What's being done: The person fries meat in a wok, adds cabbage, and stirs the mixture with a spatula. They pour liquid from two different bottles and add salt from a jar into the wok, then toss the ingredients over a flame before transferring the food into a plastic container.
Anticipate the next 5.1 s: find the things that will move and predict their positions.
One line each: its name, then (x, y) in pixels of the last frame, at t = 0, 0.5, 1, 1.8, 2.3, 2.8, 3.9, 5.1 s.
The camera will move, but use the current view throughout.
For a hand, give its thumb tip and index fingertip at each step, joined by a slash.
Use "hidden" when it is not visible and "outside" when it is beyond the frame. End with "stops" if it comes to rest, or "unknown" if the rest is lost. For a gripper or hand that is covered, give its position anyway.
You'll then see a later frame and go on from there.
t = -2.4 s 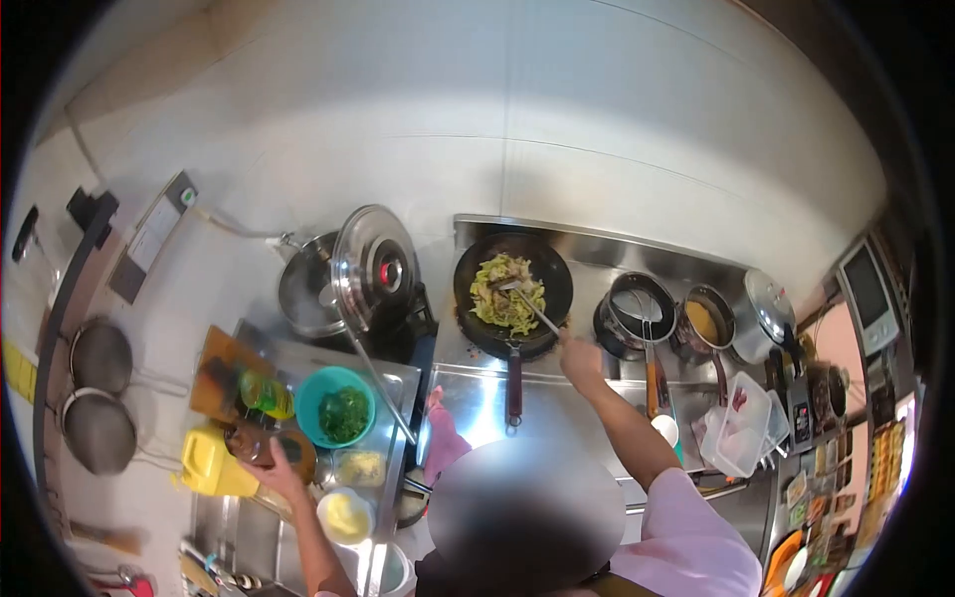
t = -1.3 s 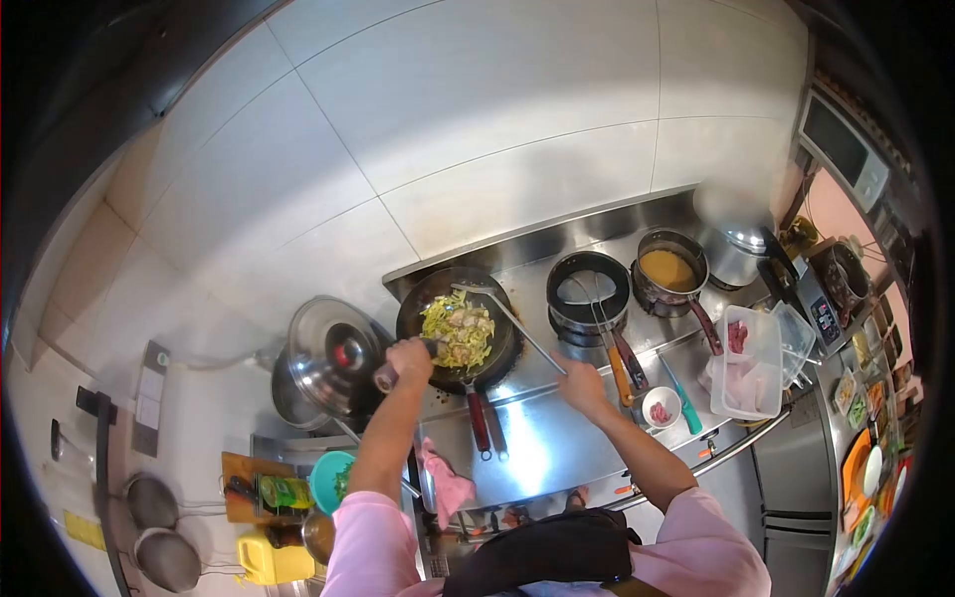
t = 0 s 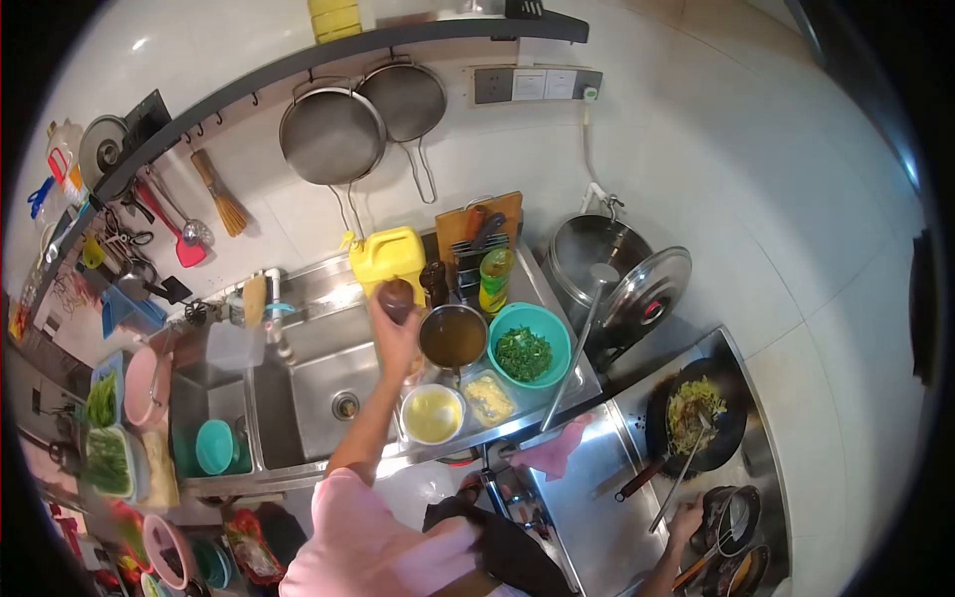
long metal spatula: (685, 467) (685, 467) (676, 464) (709, 474) (732, 469) (714, 464) (691, 467) (691, 467)
dark sauce bottle with red label: (434, 281) (434, 281) (437, 275) (667, 407) (764, 399) (763, 367) (433, 272) (435, 285)
green bottle with yellow cap: (494, 279) (494, 279) (494, 279) (494, 279) (494, 279) (494, 279) (494, 279) (607, 362)
left hand: (418, 309)/(384, 285) (416, 314)/(388, 298) (443, 283)/(425, 268) (676, 390)/(671, 376) (772, 406)/(771, 387) (774, 368)/(770, 353) (443, 272)/(430, 262) (609, 337)/(621, 339)
right hand: (682, 504)/(702, 491) (691, 515)/(710, 502) (671, 452)/(689, 436) (683, 458)/(670, 448) (681, 508)/(693, 500) (676, 503)/(688, 493) (630, 476)/(631, 463) (651, 422)/(666, 410)

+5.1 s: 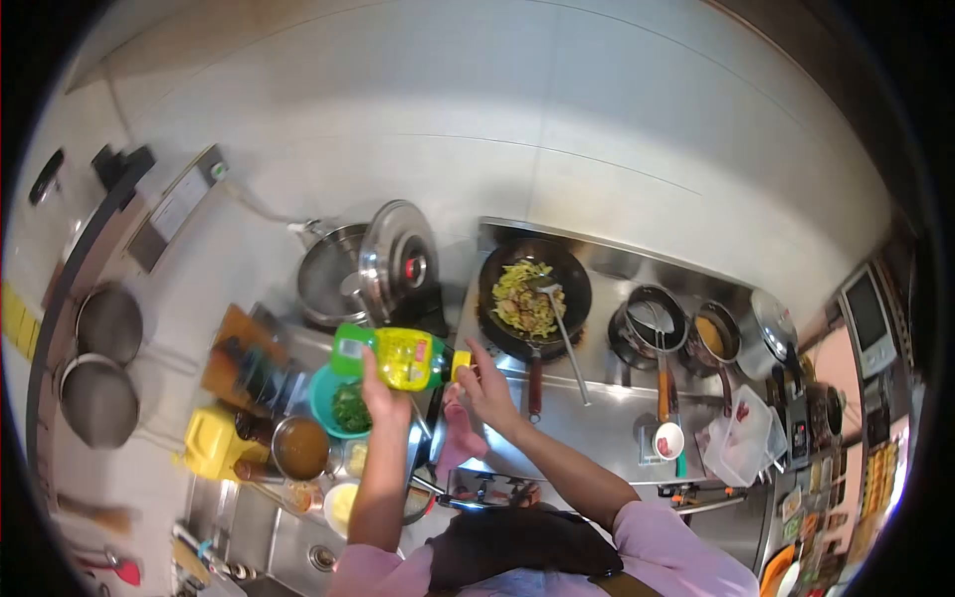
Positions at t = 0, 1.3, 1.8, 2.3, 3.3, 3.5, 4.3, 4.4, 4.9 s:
long metal spatula: (566, 336) (581, 310) (563, 332) stops
green bottle with yellow cap: (395, 358) (533, 212) (453, 287) (266, 354) (281, 386) stops
clear salt jar: (63, 194) (63, 194) (63, 194) (63, 194) (63, 194) (63, 194) (59, 160) (96, 160) (490, 479)
black jar lid: (46, 176) (46, 176) (46, 176) (46, 176) (46, 176) (46, 176) hidden (67, 124) (519, 467)
left hand: (365, 349)/(380, 337) (559, 208)/(543, 195) (439, 266)/(452, 260) (284, 357)/(257, 354) (180, 188)/(170, 180) unknown
right hand: (464, 369)/(471, 344) (599, 363)/(598, 351) (562, 305)/(546, 302) (535, 388)/(526, 381) (599, 400)/(597, 389) (597, 390)/(596, 380) (610, 401)/(610, 385) (606, 408)/(607, 389) (510, 474)/(524, 443)

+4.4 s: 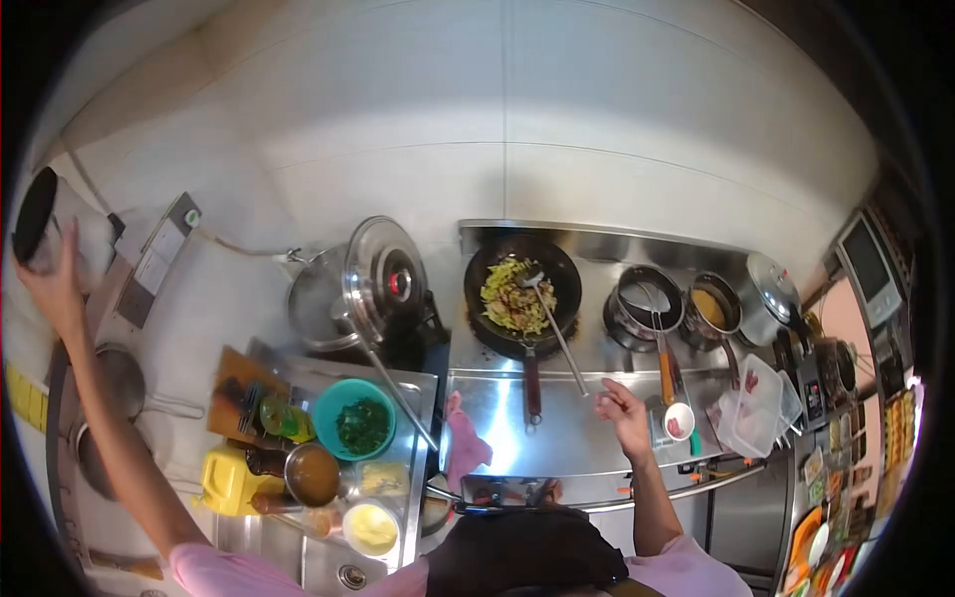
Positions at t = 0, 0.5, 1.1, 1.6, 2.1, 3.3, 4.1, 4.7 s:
clear salt jar: (69, 239) (493, 487) (514, 492) (493, 490) (491, 481) (497, 405) (482, 420) (512, 451)
black jar lid: (34, 215) (519, 474) (571, 476) (596, 442) (606, 435) stops
small metal spoon: hidden hidden hidden hidden (525, 450) (555, 353) (547, 244) (526, 433)
left hand: (79, 227)/(31, 233) (504, 516)/(514, 447) (529, 507)/(552, 462) (497, 500)/(515, 449) (499, 477)/(516, 439) (504, 406)/(505, 360) (490, 424)/(474, 377) (520, 466)/(517, 405)
right hand: (604, 402)/(603, 382) (510, 482)/(523, 448) (565, 504)/(551, 454) (585, 446)/(594, 421) (538, 444)/(533, 441) (587, 343)/(581, 340) (562, 240)/(560, 238) (592, 440)/(589, 421)

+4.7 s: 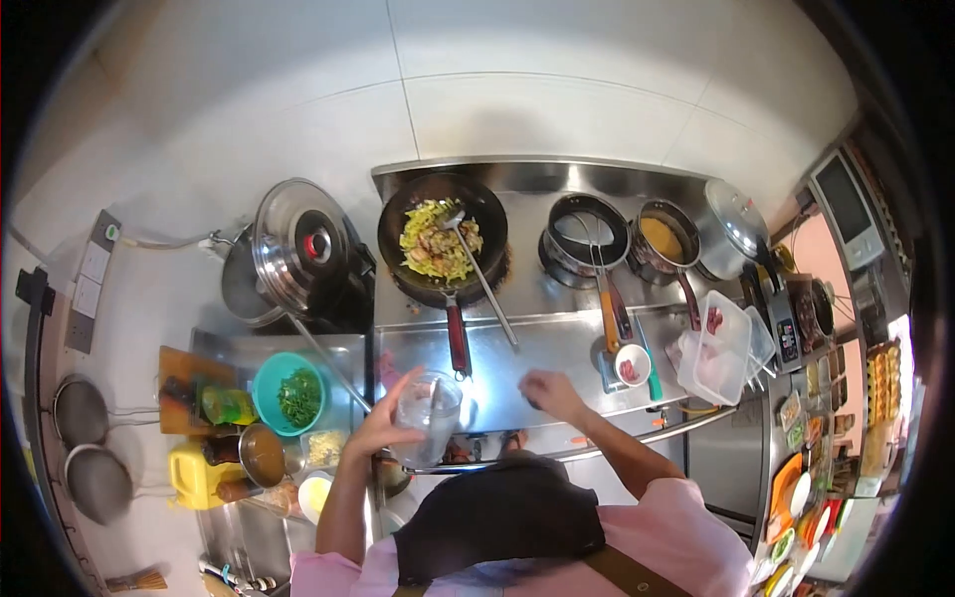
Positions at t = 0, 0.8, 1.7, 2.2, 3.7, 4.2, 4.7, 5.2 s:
long metal spatula: (480, 276) (480, 276) (480, 276) (480, 276) (455, 278) (451, 215) (477, 280) (481, 289)
clear salt jar: (424, 419) (453, 457) (472, 462) (437, 460) hidden hidden hidden hidden
black jar lid: (536, 394) (494, 440) (498, 455) (471, 443) hidden hidden hidden hidden
left hand: (426, 439)/(421, 369) (454, 468)/(478, 413) (484, 488)/(481, 416) (463, 476)/(449, 414) unknown
right hand: (523, 396)/(520, 375) (497, 464)/(470, 418) (492, 434)/(494, 439) (460, 433)/(473, 436) (505, 311)/(502, 312) (476, 224)/(479, 227) (553, 303)/(553, 301) (535, 332)/(538, 329)

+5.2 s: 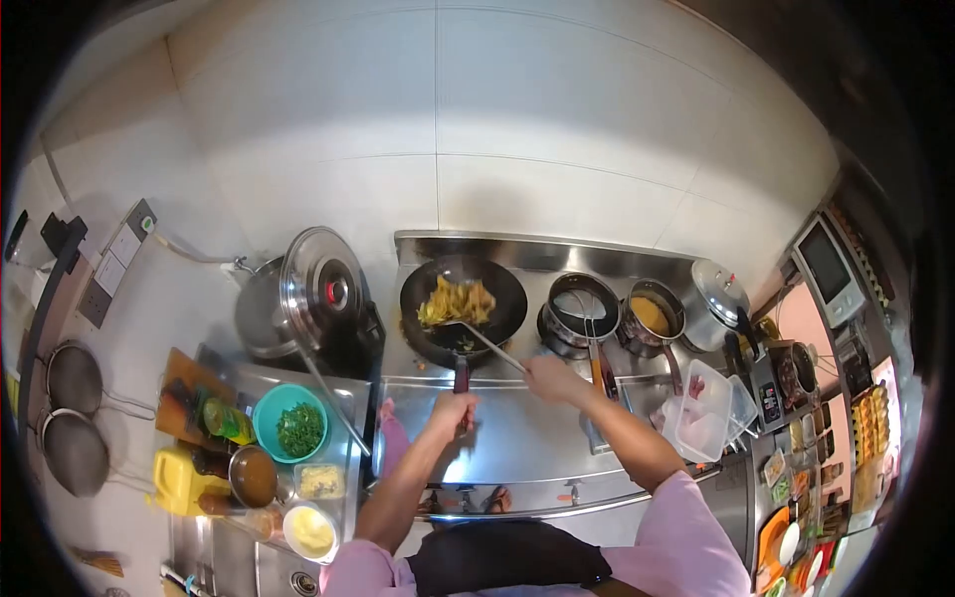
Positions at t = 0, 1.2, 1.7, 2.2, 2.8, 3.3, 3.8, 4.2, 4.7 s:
long metal spatula: (491, 345) (496, 351) (490, 323) (478, 342) (503, 332) (492, 346) (483, 346) (469, 332) (489, 334)
left hand: (476, 397)/(472, 408) (473, 388)/(467, 393) (468, 395)/(463, 397) (470, 395)/(464, 398) (465, 381)/(461, 388) (457, 400)/(450, 408) (462, 402)/(457, 409) (458, 393)/(451, 396) (442, 470)/(438, 468)
right hand: (534, 385)/(536, 384) (536, 386)/(537, 382) (514, 355)/(512, 352) (519, 371)/(515, 365) (546, 343)/(548, 341) (534, 373)/(536, 368) (528, 378)/(528, 372) (502, 366)/(504, 359) (529, 361)/(530, 357)

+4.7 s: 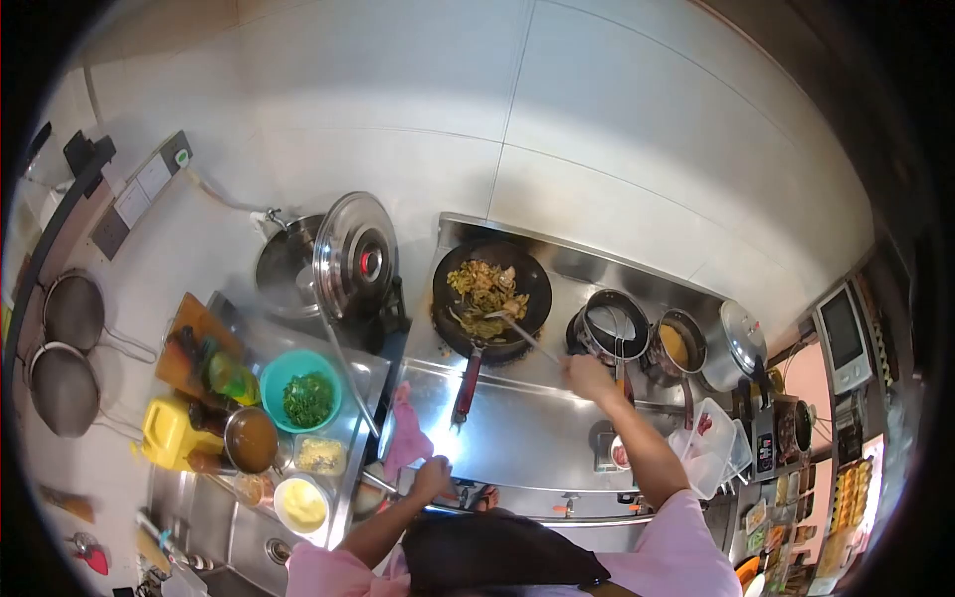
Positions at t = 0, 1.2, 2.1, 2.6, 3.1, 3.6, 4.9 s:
long metal spatula: (528, 337) (537, 298) (539, 279) (549, 329) (526, 335) (515, 339) (534, 346)
left hand: (451, 464)/(445, 461) (452, 504)/(451, 505) (455, 484)/(454, 484) (492, 377)/(487, 386) (497, 385)/(491, 393) (489, 403)/(483, 414) (491, 390)/(484, 397)
right hand: (565, 372)/(565, 368) (570, 291)/(570, 293) (575, 291)/(583, 293) (601, 352)/(596, 347) (562, 382)/(559, 373) (553, 394)/(550, 383) (563, 387)/(564, 376)

